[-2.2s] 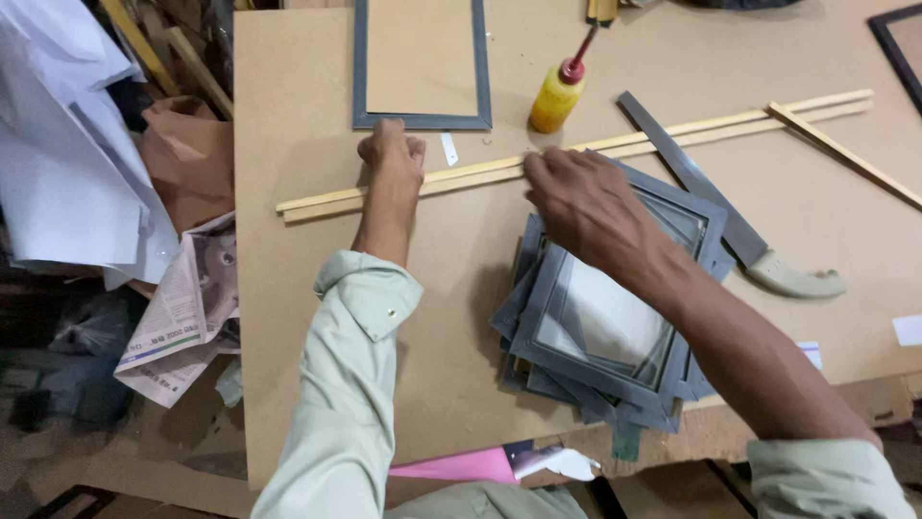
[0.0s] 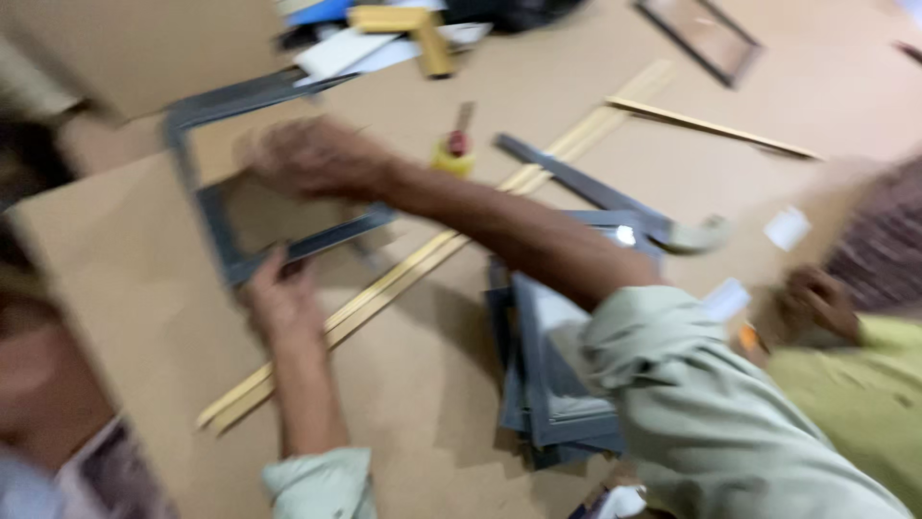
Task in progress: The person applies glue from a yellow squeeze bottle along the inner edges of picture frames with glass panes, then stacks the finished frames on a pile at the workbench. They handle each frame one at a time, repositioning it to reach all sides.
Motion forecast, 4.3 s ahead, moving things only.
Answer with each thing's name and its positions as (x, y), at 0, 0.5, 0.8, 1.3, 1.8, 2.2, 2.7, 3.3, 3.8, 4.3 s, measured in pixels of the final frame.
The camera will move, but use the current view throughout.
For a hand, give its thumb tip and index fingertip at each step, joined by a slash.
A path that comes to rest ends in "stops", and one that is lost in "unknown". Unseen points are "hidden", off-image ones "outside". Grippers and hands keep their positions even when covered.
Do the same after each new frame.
gray picture frame with white and gold front: (277, 185) (273, 180) (273, 182) (267, 174) (254, 188) (82, 490) outside outside outside outside
yellow glue bottle with red nozzle: (454, 159) (454, 159) (454, 159) (454, 159) (454, 159) (454, 159) (444, 170) outside outside outside
clear glass pane: (281, 195) (277, 179) (278, 181) (263, 172) (253, 170) (286, 155) (302, 189) hidden hidden hidden
brown backing board: (252, 141) (156, 33) (173, 52) (196, 79) (196, 79) hidden hidden hidden hidden hidden
left hand: (278, 247)/(259, 237) (278, 259)/(241, 278) (279, 258)/(256, 264) (277, 246)/(253, 221) (264, 237)/(241, 231) outside outside outside outside outside
right hand: (273, 161)/(228, 128) outside unknown

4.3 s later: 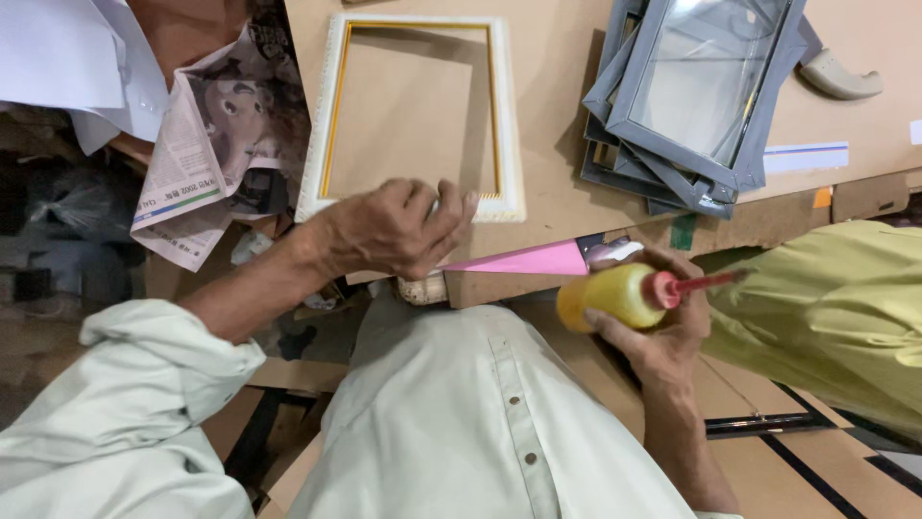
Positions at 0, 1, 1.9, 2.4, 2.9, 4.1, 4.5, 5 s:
gray picture frame with white and gold front: (413, 118) (424, 189) (406, 192) (392, 195) (402, 200) (415, 193) (404, 188) (418, 185)
yellow glue bottle with red nozzle: (617, 297) (392, 141) (530, 109) (543, 133) (575, 260) (389, 108) (425, 272) (548, 239)
left hand: (455, 220)/(469, 190) (307, 183)/(310, 167) (294, 184)/(295, 166) (306, 183)/(291, 150) (320, 197)/(307, 168) (304, 192)/(295, 171) (285, 183)/(272, 155) (300, 169)/(289, 145)
right hand: (591, 306)/(648, 251) (386, 164)/(393, 116) (518, 124)/(536, 92) (536, 149)/(554, 117) (562, 276)/(575, 239) (381, 125)/(385, 83) (413, 290)/(414, 248) (536, 254)/(542, 218)

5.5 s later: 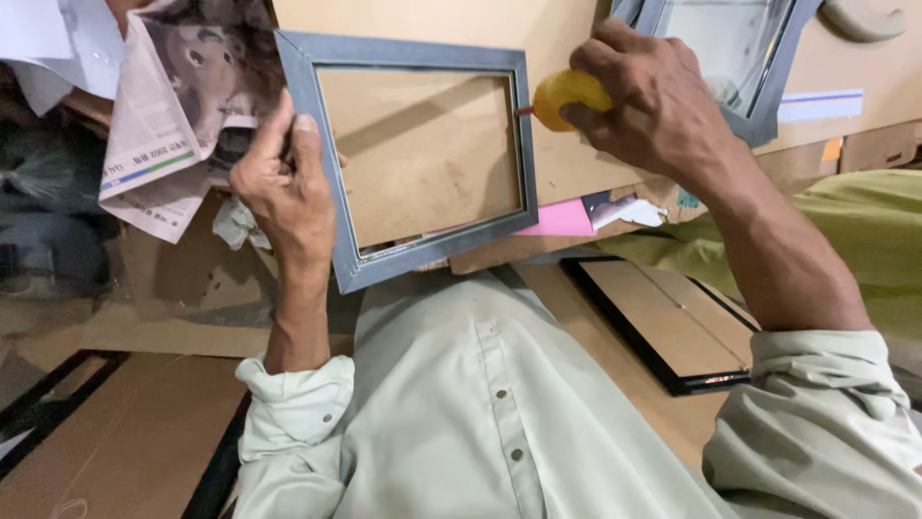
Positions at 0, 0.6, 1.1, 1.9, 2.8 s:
gray picture frame with white and gold front: (418, 156) (423, 155) (418, 147) (432, 95) (432, 95)
yellow glue bottle with red nozzle: (573, 98) (387, 77) (439, 251) outside hidden
left hand: (304, 120)/(293, 83) (299, 122)/(284, 98) (295, 113)/(282, 87) (287, 72)/(260, 44) (580, 324)/(603, 330)
right hand: (571, 115)/(582, 72) (398, 118)/(381, 53) (435, 274)/(424, 219) outside outside

